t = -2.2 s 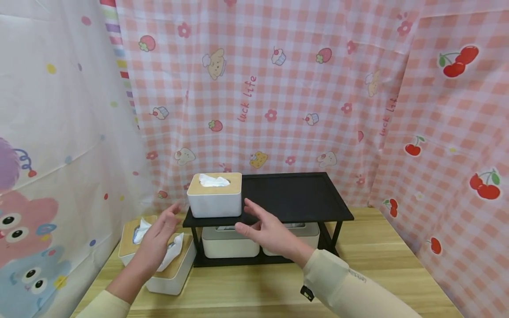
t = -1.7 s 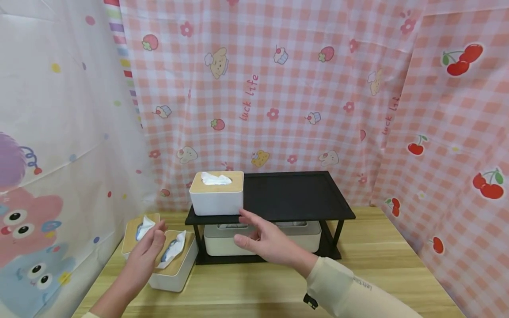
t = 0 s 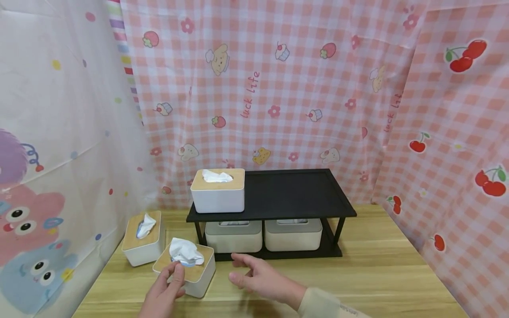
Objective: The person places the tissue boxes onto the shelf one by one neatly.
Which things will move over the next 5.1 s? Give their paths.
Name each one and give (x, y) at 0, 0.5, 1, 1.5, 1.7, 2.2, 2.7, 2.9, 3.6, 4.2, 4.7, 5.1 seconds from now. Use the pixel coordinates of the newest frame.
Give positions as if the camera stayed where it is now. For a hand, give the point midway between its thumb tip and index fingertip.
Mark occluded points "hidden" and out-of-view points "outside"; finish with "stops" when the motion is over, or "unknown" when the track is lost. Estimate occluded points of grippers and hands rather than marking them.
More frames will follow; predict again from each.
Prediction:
white tissue box with wooden lid: (186, 268) (187, 268) (187, 268) (196, 270) (205, 270) (219, 269) (233, 271) (239, 271) (257, 269) stops
left hand: (182, 257) (161, 250) (163, 248) (173, 252) (181, 256) (196, 261) (211, 264) (219, 265) (236, 266) (236, 264) (235, 260) (234, 258)
right hand: (230, 259) (220, 266) (216, 271) (223, 268) (228, 268) (242, 265) (255, 265) (262, 265) (280, 261) stops

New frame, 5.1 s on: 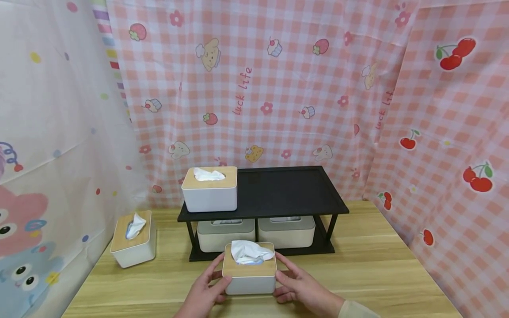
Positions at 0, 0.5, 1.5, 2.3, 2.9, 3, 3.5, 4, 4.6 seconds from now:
white tissue box with wooden lid: (250, 268) (250, 268) (250, 268) (252, 267) (253, 266) (253, 266) (254, 265) (256, 262) (259, 252)
left hand: (227, 258) (227, 258) (227, 258) (229, 257) (229, 256) (230, 256) (232, 255) (232, 253) (235, 244)
right hand: (274, 256) (274, 256) (274, 254) (276, 253) (277, 252) (278, 252) (279, 251) (282, 249) (286, 241)

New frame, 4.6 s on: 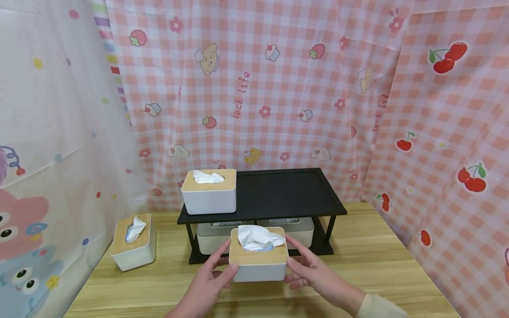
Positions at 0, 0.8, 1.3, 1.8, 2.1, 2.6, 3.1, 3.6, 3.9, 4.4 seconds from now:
white tissue box with wooden lid: (258, 254) (265, 239) (267, 232) (268, 229) (270, 228) (272, 224) (273, 218) (274, 209) (271, 208) (268, 204)
left hand: (234, 246) (239, 231) (241, 224) (242, 222) (244, 220) (245, 216) (247, 210) stops
right hand: (285, 242) (290, 229) (293, 222) (294, 220) (296, 218) (298, 215) (299, 210) (300, 207) (296, 212) (293, 211)

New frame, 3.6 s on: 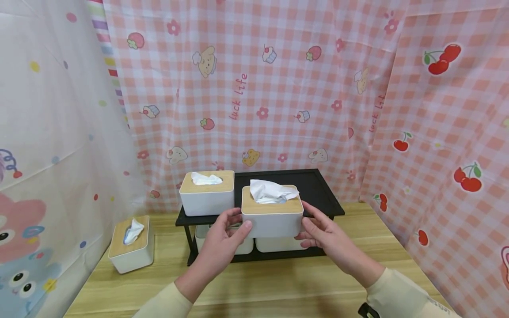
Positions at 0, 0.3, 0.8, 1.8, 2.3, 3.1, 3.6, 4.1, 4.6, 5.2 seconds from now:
white tissue box with wooden lid: (272, 210) (269, 208) (266, 204) (264, 199) (263, 197) (262, 194) stops
right hand: (298, 208) (294, 213) (291, 212) (288, 206) (287, 205) (284, 206) stops

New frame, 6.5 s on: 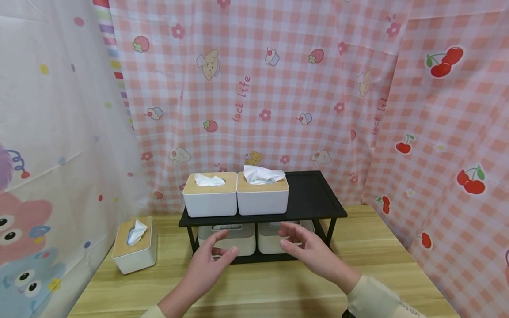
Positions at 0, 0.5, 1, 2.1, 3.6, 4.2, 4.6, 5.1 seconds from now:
white tissue box with wooden lid: (135, 245) (135, 245) (135, 245) (135, 245) (135, 242) (136, 245) (140, 254) (148, 268)
left hand: (233, 234) (212, 241) (189, 248) (139, 264) (134, 244) (132, 246) (133, 255) (134, 267)
right hand: (279, 228) (274, 237) (269, 238) (262, 242) (250, 254) unknown

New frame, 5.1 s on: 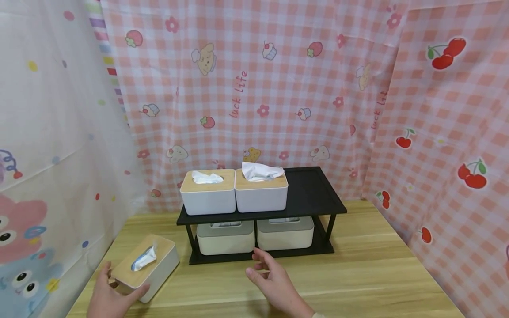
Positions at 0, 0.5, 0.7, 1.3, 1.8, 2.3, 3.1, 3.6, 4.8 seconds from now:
white tissue box with wooden lid: (146, 268) (158, 277) (165, 280) (184, 288) (209, 286) (235, 286) (252, 281) (255, 281) (258, 281)
left hand: (133, 266) (143, 272) (148, 273) (167, 277) (192, 275) (215, 274) (233, 269) stops
right hand: (249, 253) (249, 253) (249, 254) (246, 259) (245, 268) (256, 270) (272, 266) (275, 266) (280, 265)

